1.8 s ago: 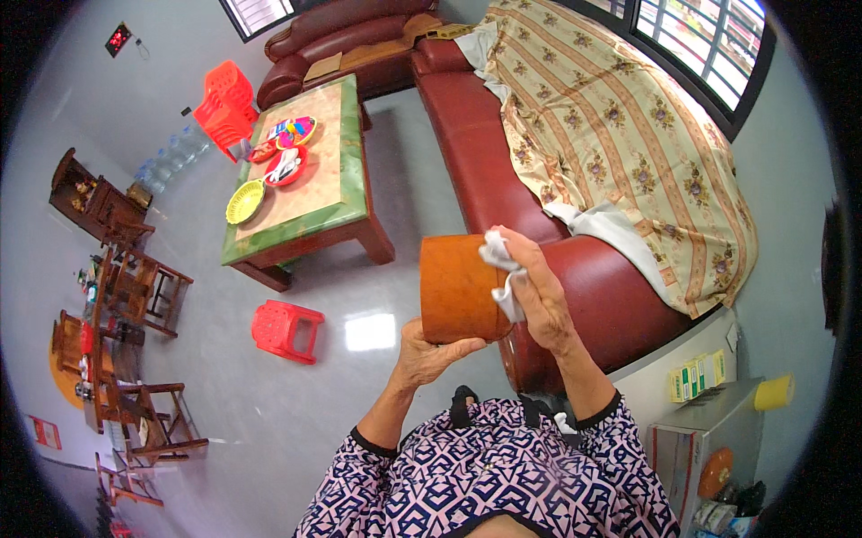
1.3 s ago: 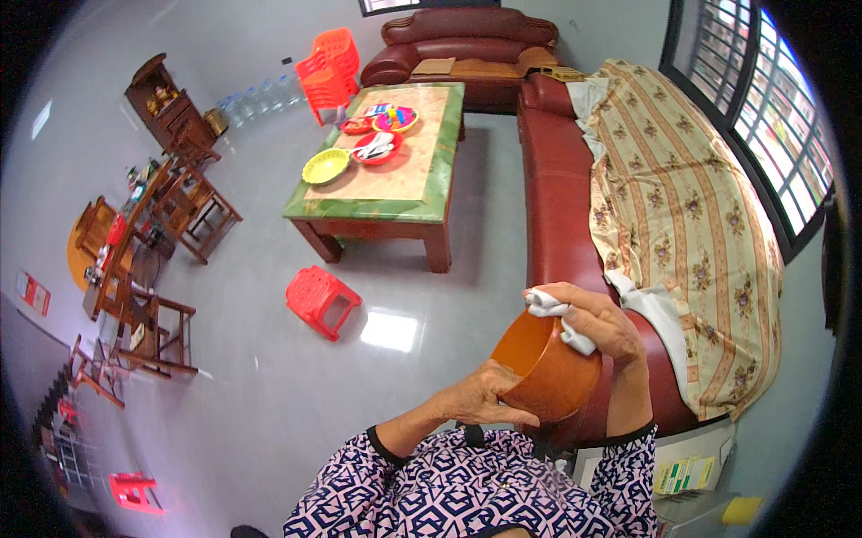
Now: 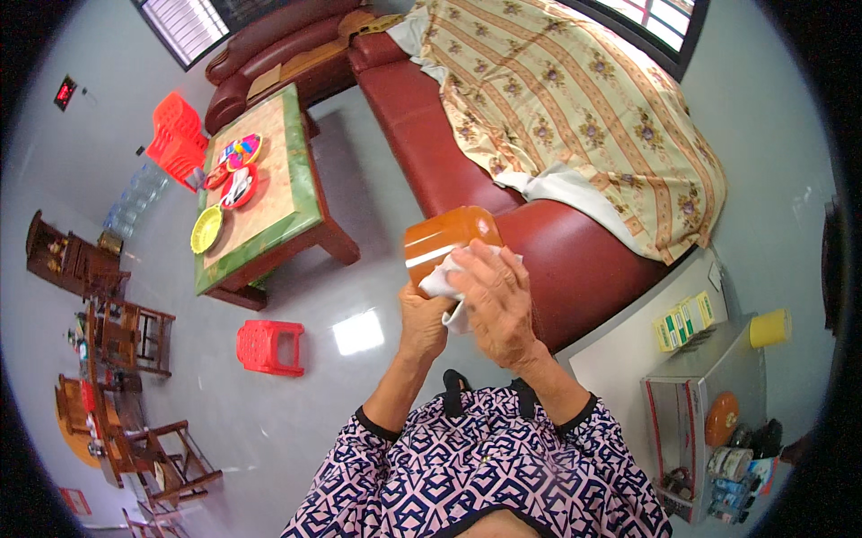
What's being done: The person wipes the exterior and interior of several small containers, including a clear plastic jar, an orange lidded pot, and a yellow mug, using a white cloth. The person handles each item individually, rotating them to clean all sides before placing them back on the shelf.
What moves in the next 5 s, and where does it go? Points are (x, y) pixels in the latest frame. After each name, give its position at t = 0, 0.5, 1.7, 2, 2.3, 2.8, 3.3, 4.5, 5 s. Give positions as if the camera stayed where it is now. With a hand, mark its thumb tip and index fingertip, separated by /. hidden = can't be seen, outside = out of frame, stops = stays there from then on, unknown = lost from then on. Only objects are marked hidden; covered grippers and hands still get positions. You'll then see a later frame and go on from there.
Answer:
orange-brown round pot: (451, 245) (537, 254) (628, 286) (634, 285) (617, 252) (611, 232) (617, 227) (620, 255) (625, 256)
white cloth: (450, 282) (581, 259) (677, 276) (660, 267) (640, 257) (648, 230) (612, 265) (625, 272) (615, 248)
left hand: (459, 283)/(450, 260) (558, 317)/(552, 305) (600, 280)/(617, 266) (601, 271)/(616, 263) (580, 237)/(601, 237) (590, 227)/(603, 219) (579, 201)/(598, 203) (593, 221)/(611, 229) (590, 222)/(611, 228)
right hand: (471, 297)/(457, 275) (583, 264)/(590, 225) (643, 298)/(639, 281) (624, 322)/(622, 318) (631, 259)/(627, 251) (647, 222)/(632, 211) (616, 282)/(612, 258) (639, 295)/(639, 291) (619, 269)/(618, 259)

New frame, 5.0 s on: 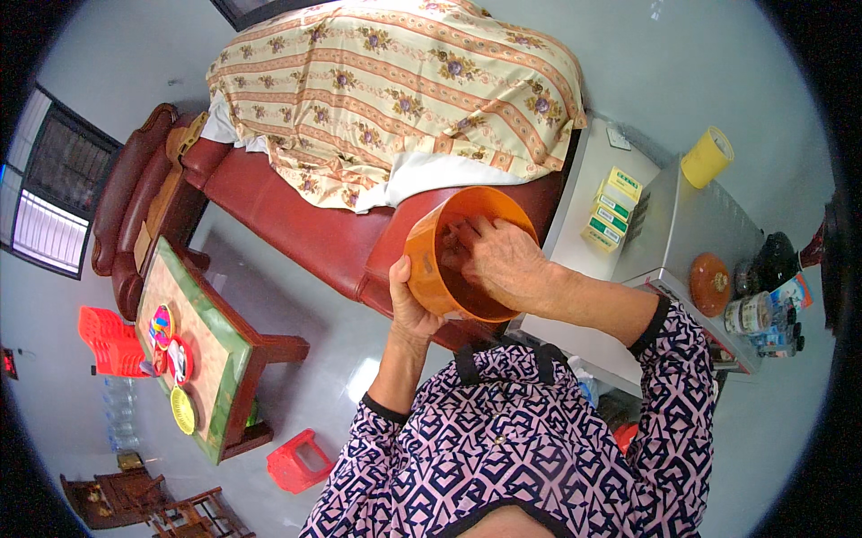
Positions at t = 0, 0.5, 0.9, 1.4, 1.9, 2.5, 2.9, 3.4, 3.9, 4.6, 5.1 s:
orange-brown round pot: (466, 254) (451, 246) (483, 232) (461, 259) (452, 254) (468, 252) (477, 237) (615, 235) (704, 212) (759, 220) (765, 221)
white cloth: (455, 249) (449, 248) (437, 235) (447, 172) (518, 260) (461, 303) (590, 272) (645, 274) (723, 268) (693, 328) (699, 325)
left hand: (403, 257)/(438, 234) (379, 252)/(426, 226) (394, 243)/(440, 223) (383, 247)/(431, 222) (388, 259)/(420, 229) (398, 258)/(432, 233) (394, 239)/(428, 213) (563, 224)/(548, 188) (638, 203)/(650, 180) (735, 203)/(734, 195) (745, 197)/(734, 192)
right hand: (470, 267)/(466, 256) (457, 245)/(442, 230) (448, 257)/(434, 224) (487, 200)/(464, 173) (519, 267)/(529, 254) (447, 337)/(449, 318) (579, 249)/(577, 246) (645, 261)/(649, 253) (722, 259)/(720, 254) (688, 324)/(688, 318) (694, 322)/(694, 316)

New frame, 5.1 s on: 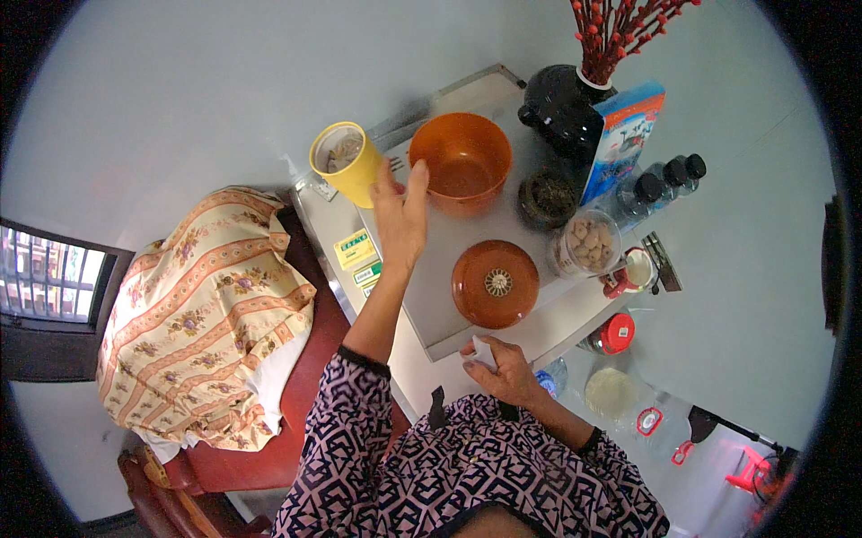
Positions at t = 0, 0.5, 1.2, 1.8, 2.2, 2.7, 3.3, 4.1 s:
orange-brown lid with metal knob: (494, 284) (493, 279) (380, 358) (334, 429) (321, 420) (328, 414) (340, 395) (373, 439)
white cloth: (481, 354) (498, 280) (477, 338) (293, 401) (336, 423) (342, 392) (362, 430) (332, 445)
left hand: (418, 174)/(410, 171) (461, 295)/(451, 271) (384, 385)/(371, 351) (358, 453)/(342, 429) (322, 446)/(306, 407) (326, 446)/(310, 402) (333, 420)/(321, 386) (364, 454)/(348, 422)
right hand: (468, 366)/(470, 349) (498, 287)/(505, 261) (452, 336)/(455, 307) (304, 415)/(291, 393) (352, 438)/(325, 416) (357, 390)/(327, 375) (389, 424)/(355, 426) (345, 437)/(315, 437)

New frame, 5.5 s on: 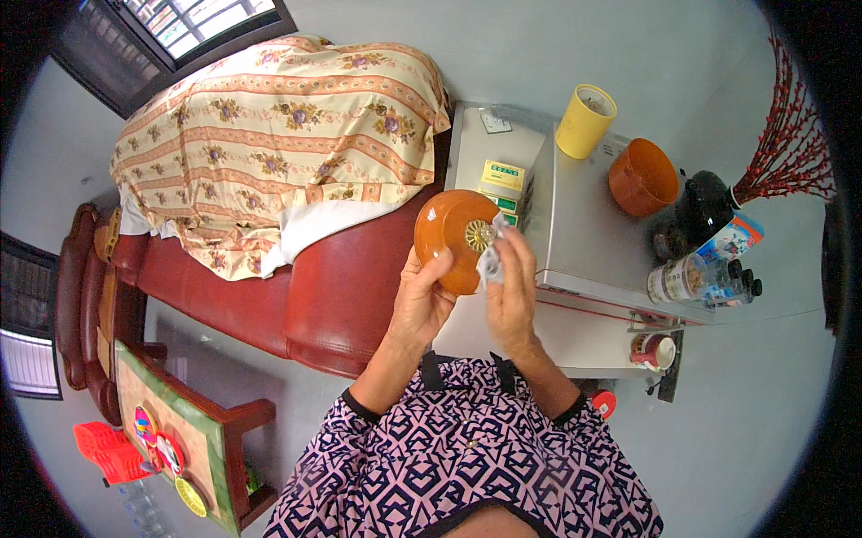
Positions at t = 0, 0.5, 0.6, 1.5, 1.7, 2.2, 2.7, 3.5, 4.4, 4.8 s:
orange-brown lid with metal knob: (458, 241) (455, 293) (453, 292) (454, 271) (443, 254) (460, 229) (459, 233) (450, 244) (436, 266) (439, 258)
white cloth: (493, 256) (436, 226) (423, 227) (453, 212) (486, 213) (412, 258) (526, 245) (467, 275) (442, 238) (418, 293)
left hand: (440, 252)/(445, 223) (432, 258)/(458, 242) (430, 257)/(457, 241) (412, 262)/(440, 244) (391, 248)/(428, 232) (397, 238)/(432, 226) (402, 230)/(441, 215) (424, 228)/(441, 224) (438, 247)/(452, 227) (436, 259)/(450, 239)
right hand: (494, 273)/(502, 238) (452, 248)/(454, 219) (447, 244)/(446, 217) (463, 219)/(465, 212) (488, 225)/(486, 213) (431, 278)/(428, 246) (517, 247)/(514, 228) (464, 282)/(469, 247) (455, 249)/(449, 227) (439, 300)/(426, 281)

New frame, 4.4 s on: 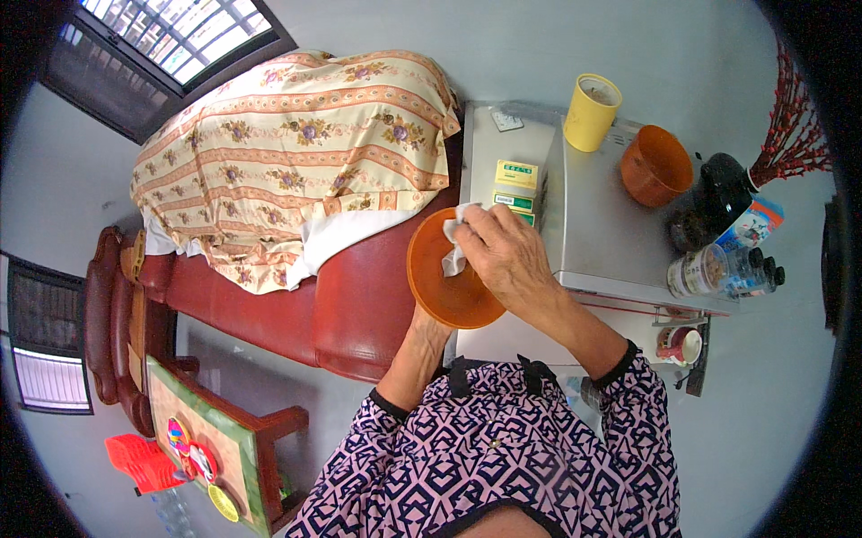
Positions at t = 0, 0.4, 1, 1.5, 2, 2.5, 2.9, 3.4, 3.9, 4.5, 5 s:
orange-brown lid with metal knob: (455, 269) (458, 261) (459, 261) (464, 243) (559, 194) (680, 151) (674, 159) stops
white cloth: (457, 242) (437, 298) (433, 323) (470, 294) (588, 289) (589, 264) (590, 265) (591, 264) stops
yellow cylindrical mug: (591, 112) (591, 112) (591, 112) (591, 112) (591, 112) (591, 112) (591, 112) (591, 112) (591, 112) (589, 110) (585, 134)
left hand: (455, 250)/(467, 229) (454, 262)/(467, 241) (450, 260)/(468, 243) (439, 228)/(444, 237) (541, 193)/(538, 189) (678, 139)/(671, 128) (676, 146)/(667, 136) (674, 150)/(665, 138) (683, 151)/(677, 119) (598, 124)/(569, 82) (586, 132)/(556, 98)
right hand: (470, 252)/(462, 230) (459, 304)/(444, 286) (444, 328)/(431, 312) (478, 303)/(483, 280) (586, 274)/(596, 259) (586, 265)/(603, 245) (586, 269)/(604, 244) (585, 269)/(603, 244) (588, 270)/(603, 245) (586, 270)/(604, 246) (599, 263)/(612, 245)

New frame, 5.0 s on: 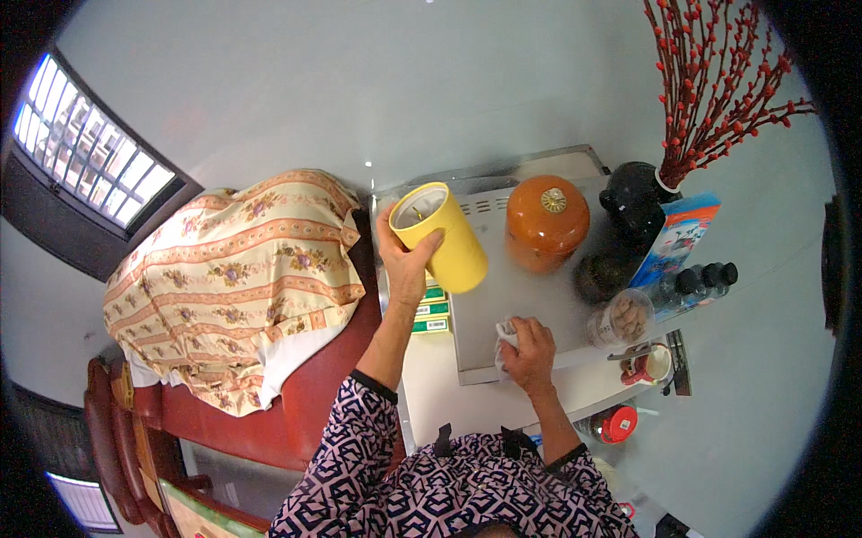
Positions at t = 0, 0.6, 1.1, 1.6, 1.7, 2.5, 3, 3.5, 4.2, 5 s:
white cloth: (505, 344) (361, 387) (287, 405) (262, 484) (251, 477) (247, 467) (303, 419) (244, 473) (247, 487) (292, 459)
yellow cylindrical mug: (439, 237) (371, 348) (305, 443) (258, 442) (256, 453) (248, 470) (256, 443) (244, 453) (225, 456) (238, 468)
left hand: (439, 234)/(405, 204) (372, 356)/(367, 314) (300, 447)/(279, 397) (228, 447)/(245, 414) (225, 456)/(239, 420) (248, 476)/(226, 430) (251, 460)/(207, 425) (256, 456)/(217, 425) (226, 463)/(209, 430) (267, 486)/(209, 444)
right hand: (508, 341)/(515, 320) (366, 414)/(361, 371) (300, 433)/(292, 389) (277, 489)/(256, 481) (263, 480)/(242, 463) (247, 474)/(234, 445) (296, 430)/(287, 406) (249, 475)/(232, 449) (257, 495)/(243, 466) (276, 459)/(276, 423)

